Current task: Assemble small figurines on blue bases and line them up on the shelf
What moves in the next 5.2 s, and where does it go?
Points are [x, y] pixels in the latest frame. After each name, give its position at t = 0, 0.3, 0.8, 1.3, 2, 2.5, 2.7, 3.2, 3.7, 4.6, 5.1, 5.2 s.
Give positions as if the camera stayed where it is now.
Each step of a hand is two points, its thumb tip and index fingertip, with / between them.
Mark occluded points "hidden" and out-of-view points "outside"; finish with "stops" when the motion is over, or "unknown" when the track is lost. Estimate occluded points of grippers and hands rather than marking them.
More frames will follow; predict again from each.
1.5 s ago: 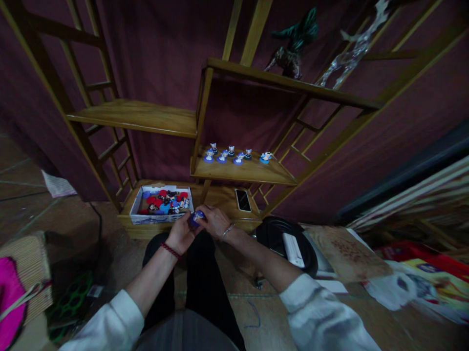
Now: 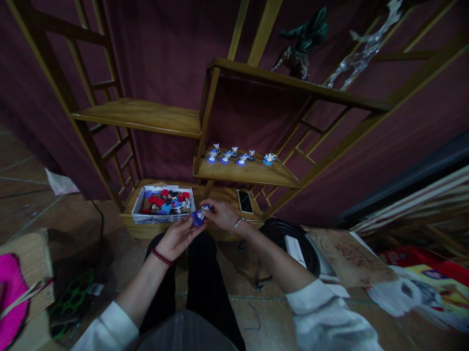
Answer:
purple and white figurine on a blue base: [200, 214] [199, 215] [197, 214] [191, 223] [193, 228] [194, 228] [195, 229] [197, 228] [199, 227] [196, 229] stops
left hand: [194, 220]/[198, 215] [192, 219]/[195, 216] [191, 218]/[192, 214] [183, 218]/[189, 216] [185, 221]/[192, 220] [188, 222]/[192, 222] [188, 223]/[192, 223] stops
right hand: [203, 212]/[199, 206] [201, 212]/[197, 207] [198, 212]/[194, 207] [193, 221]/[187, 217] [195, 228]/[190, 224] [195, 229]/[197, 224] [196, 230]/[198, 226] [197, 227]/[196, 221] [198, 226]/[199, 222] [197, 229]/[195, 221] [197, 232]/[192, 227] [197, 232]/[192, 228]

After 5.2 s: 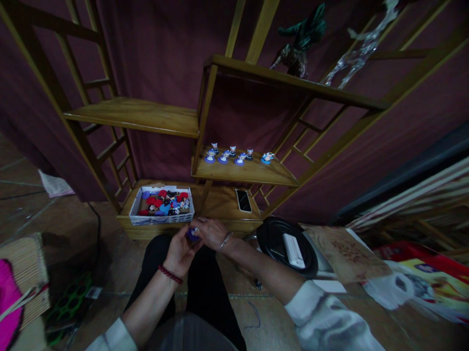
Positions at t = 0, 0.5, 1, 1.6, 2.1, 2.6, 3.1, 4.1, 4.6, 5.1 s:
purple and white figurine on a blue base: [193, 233] [193, 236] [197, 230] [202, 230] [203, 236] [203, 251] [206, 255] [206, 256] [204, 260] [204, 262]
left hand: [190, 227]/[193, 226] [189, 228]/[191, 226] [191, 228]/[195, 226] [196, 231]/[199, 228] [197, 234]/[200, 232] [193, 240]/[201, 242] [196, 242]/[204, 246] [197, 243]/[205, 247] [199, 245]/[202, 248] [200, 246]/[204, 250]
right hand: [196, 233]/[191, 229] [194, 236]/[191, 234] [199, 229]/[194, 229] [204, 230]/[198, 228] [204, 237]/[198, 234] [206, 252]/[200, 243] [209, 258]/[203, 249] [210, 258]/[204, 256] [206, 260]/[203, 262] [206, 263]/[201, 262]

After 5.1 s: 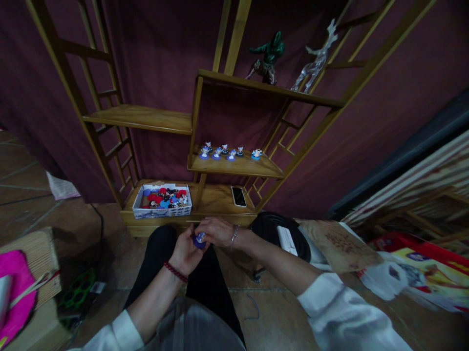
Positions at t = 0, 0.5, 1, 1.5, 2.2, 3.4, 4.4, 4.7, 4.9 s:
purple and white figurine on a blue base: [199, 238] [199, 238] [198, 235] [197, 232] [193, 230] [197, 222] [210, 213] [216, 208] [217, 203]
left hand: [196, 226]/[199, 227] [195, 227]/[198, 229] [195, 227]/[198, 226] [192, 226]/[194, 225] [189, 224]/[191, 223] [195, 218]/[200, 214] [206, 215]/[206, 213] [210, 210]/[211, 207] [213, 207]/[213, 204]
right hand: [201, 239]/[197, 238] [200, 240]/[199, 236] [198, 236]/[198, 231] [196, 234]/[196, 228] [194, 234]/[191, 225] [197, 234]/[196, 216] [212, 223]/[210, 203] [218, 218]/[214, 198] [221, 213]/[218, 194]

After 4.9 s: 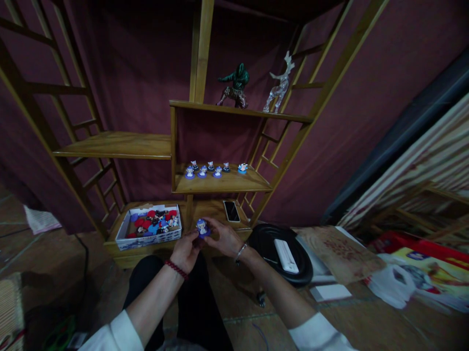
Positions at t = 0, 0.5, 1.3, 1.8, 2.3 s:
purple and white figurine on a blue base: [202, 228] [211, 215] [226, 201] [234, 190] [236, 180]
left hand: [198, 233]/[198, 229] [208, 219]/[206, 217] [222, 205]/[220, 203] [229, 198]/[229, 192] unknown
right hand: [206, 240]/[202, 218] [212, 225]/[212, 212] [225, 210]/[224, 204] [232, 198]/[232, 190] [234, 186]/[235, 178]

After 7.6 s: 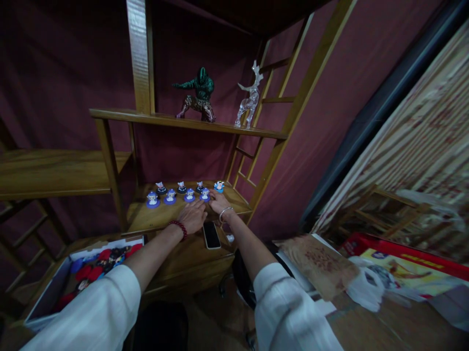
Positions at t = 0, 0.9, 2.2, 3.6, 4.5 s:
left hand: [207, 213]/[206, 208] [206, 212]/[206, 207] [195, 210]/[196, 206] [199, 206]/[197, 202] [199, 206]/[197, 201]

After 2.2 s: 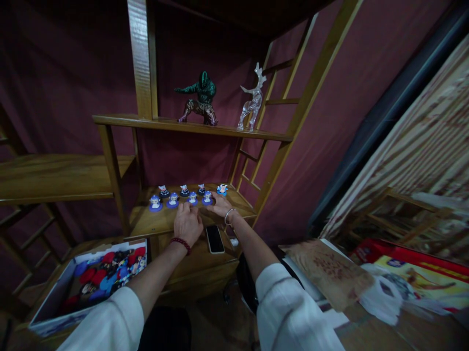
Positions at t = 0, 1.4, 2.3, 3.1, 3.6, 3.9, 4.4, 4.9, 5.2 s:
left hand: [197, 215]/[199, 210] [201, 211]/[199, 205] [201, 211]/[199, 205] [200, 212]/[199, 206] [197, 219]/[195, 210] [193, 231]/[195, 218] [184, 246]/[193, 228] [166, 264]/[179, 252] [149, 274]/[162, 263]
right hand: [206, 208]/[206, 195] [205, 205]/[206, 192] [206, 205]/[206, 194] [205, 206]/[210, 192] [212, 211]/[214, 199] [215, 216]/[211, 208] [205, 231]/[197, 225] [175, 256]/[166, 249] [158, 268]/[148, 261]

